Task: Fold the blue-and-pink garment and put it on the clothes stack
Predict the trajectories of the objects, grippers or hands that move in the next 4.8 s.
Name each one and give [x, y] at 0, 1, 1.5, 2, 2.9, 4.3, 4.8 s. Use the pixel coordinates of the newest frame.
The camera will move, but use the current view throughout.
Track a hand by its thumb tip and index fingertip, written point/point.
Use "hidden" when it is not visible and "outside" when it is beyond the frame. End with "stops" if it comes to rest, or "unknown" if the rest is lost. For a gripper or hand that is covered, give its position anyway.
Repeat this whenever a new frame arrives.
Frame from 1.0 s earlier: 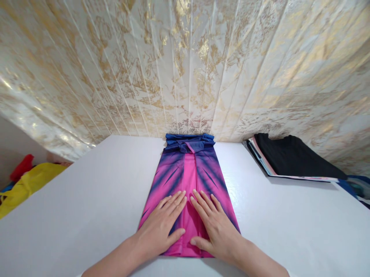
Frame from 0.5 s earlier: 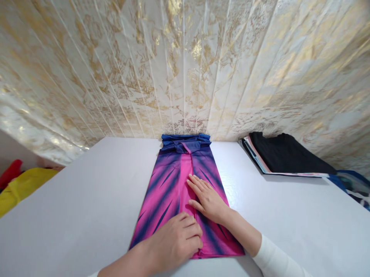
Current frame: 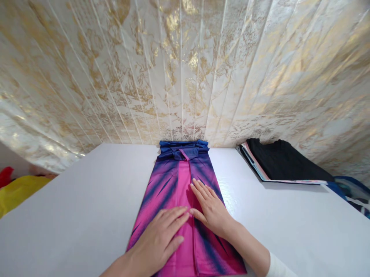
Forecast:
blue-and-pink shirt: [185, 202] [184, 206] [184, 203] [184, 199] [183, 183] [183, 181] [183, 179]
right hand: [190, 210]/[190, 186] [204, 257]/[198, 239] unknown

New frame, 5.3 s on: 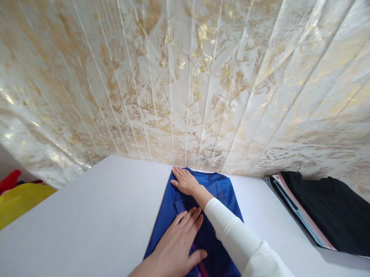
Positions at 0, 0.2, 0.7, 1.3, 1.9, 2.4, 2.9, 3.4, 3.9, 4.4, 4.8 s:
blue-and-pink shirt: [197, 226] [198, 222] [199, 219] [199, 235] [201, 237] [201, 238] [202, 236] [201, 236] [200, 241] [199, 233] [199, 228]
left hand: [205, 255]/[206, 217] [201, 240]/[201, 211] [193, 193]/[186, 177] [193, 188]/[187, 174] [198, 230]/[200, 207] [202, 255]/[206, 223] [182, 229]/[193, 209] [188, 240]/[195, 212] [193, 224]/[194, 200] [188, 201]/[188, 190] [177, 175]/[174, 172]
right hand: [171, 181]/[173, 170] [187, 183]/[186, 171] [214, 189]/[219, 178] [208, 191]/[216, 179] [204, 222]/[205, 200] [202, 237]/[201, 210] [202, 241]/[194, 214] [204, 237]/[203, 208] [212, 212]/[214, 193] [209, 204]/[213, 187] [210, 206]/[214, 188]

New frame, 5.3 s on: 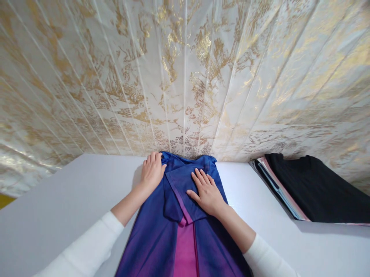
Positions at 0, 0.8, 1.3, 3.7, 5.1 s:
blue-and-pink shirt: [185, 218] [187, 219] [186, 227] outside [184, 238]
left hand: [165, 166]/[165, 157] [173, 251]/[181, 217] [183, 209]/[189, 191] outside [158, 216]/[168, 204]

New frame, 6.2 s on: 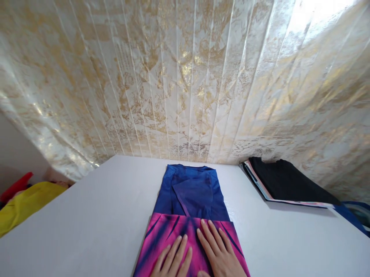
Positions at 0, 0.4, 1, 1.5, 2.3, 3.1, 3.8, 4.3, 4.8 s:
blue-and-pink shirt: [191, 222] [190, 222] [190, 201] [190, 201] [190, 200] [187, 196] [188, 199] [188, 197] [189, 196]
left hand: [183, 267]/[193, 248] [202, 258]/[209, 239] [219, 220]/[224, 213] [218, 214]/[219, 201] [176, 186]/[175, 189] [170, 168]/[172, 170] [170, 167]/[170, 168] [168, 166]/[169, 167] [189, 176]/[189, 169]
right hand: [198, 271]/[197, 231] [210, 218]/[205, 200] [213, 168]/[210, 166] [209, 168]/[208, 169] [197, 180]/[201, 171] [184, 177]/[184, 176] [185, 177]/[187, 179] [186, 175]/[187, 177] [200, 170]/[195, 169]

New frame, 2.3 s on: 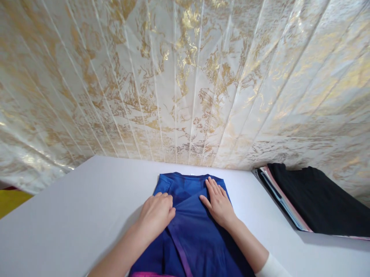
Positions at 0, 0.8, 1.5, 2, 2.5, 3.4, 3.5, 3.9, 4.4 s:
blue-and-pink shirt: [191, 229] [187, 223] [188, 225] [189, 222] [190, 219] [188, 229] [188, 232] [191, 235] [192, 232]
left hand: [171, 209]/[170, 214] [165, 178]/[166, 180] [164, 176]/[165, 176] [162, 174]/[164, 176] [189, 190]/[189, 179] [183, 186]/[183, 173] [183, 189]/[183, 176] [185, 191]/[187, 177] [216, 259]/[220, 223]
right hand: [201, 195]/[205, 181] [183, 192]/[183, 190] [185, 191]/[187, 194] [186, 188]/[187, 191] [205, 180]/[197, 178] [187, 226]/[179, 203] [184, 242]/[176, 214] [192, 227]/[185, 204] [211, 201]/[208, 184]

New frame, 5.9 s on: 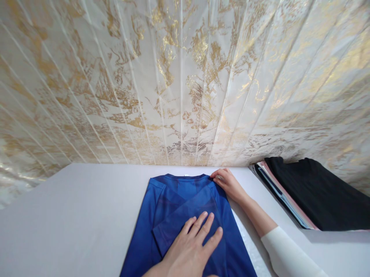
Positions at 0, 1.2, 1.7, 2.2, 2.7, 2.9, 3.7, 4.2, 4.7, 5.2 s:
blue-and-pink shirt: [186, 229] [183, 226] [184, 226] [184, 225] [184, 224] [184, 224] [186, 222] [187, 222] [187, 225] [186, 242]
left hand: outside/[222, 229] [157, 179]/[157, 182] [155, 179]/[158, 179] [155, 179]/[159, 180] [154, 177]/[158, 178] [153, 177]/[158, 178] [229, 242]/[227, 208] [224, 230]/[222, 202] [223, 228]/[220, 201] [185, 259]/[191, 219]
right hand: [215, 178]/[211, 178] [178, 198]/[179, 199] [182, 197]/[179, 194] [179, 200]/[172, 197] [156, 228]/[150, 205] [158, 220]/[154, 198] [213, 175]/[215, 180] [217, 180]/[220, 182] [215, 178]/[217, 178] [197, 240]/[192, 209]

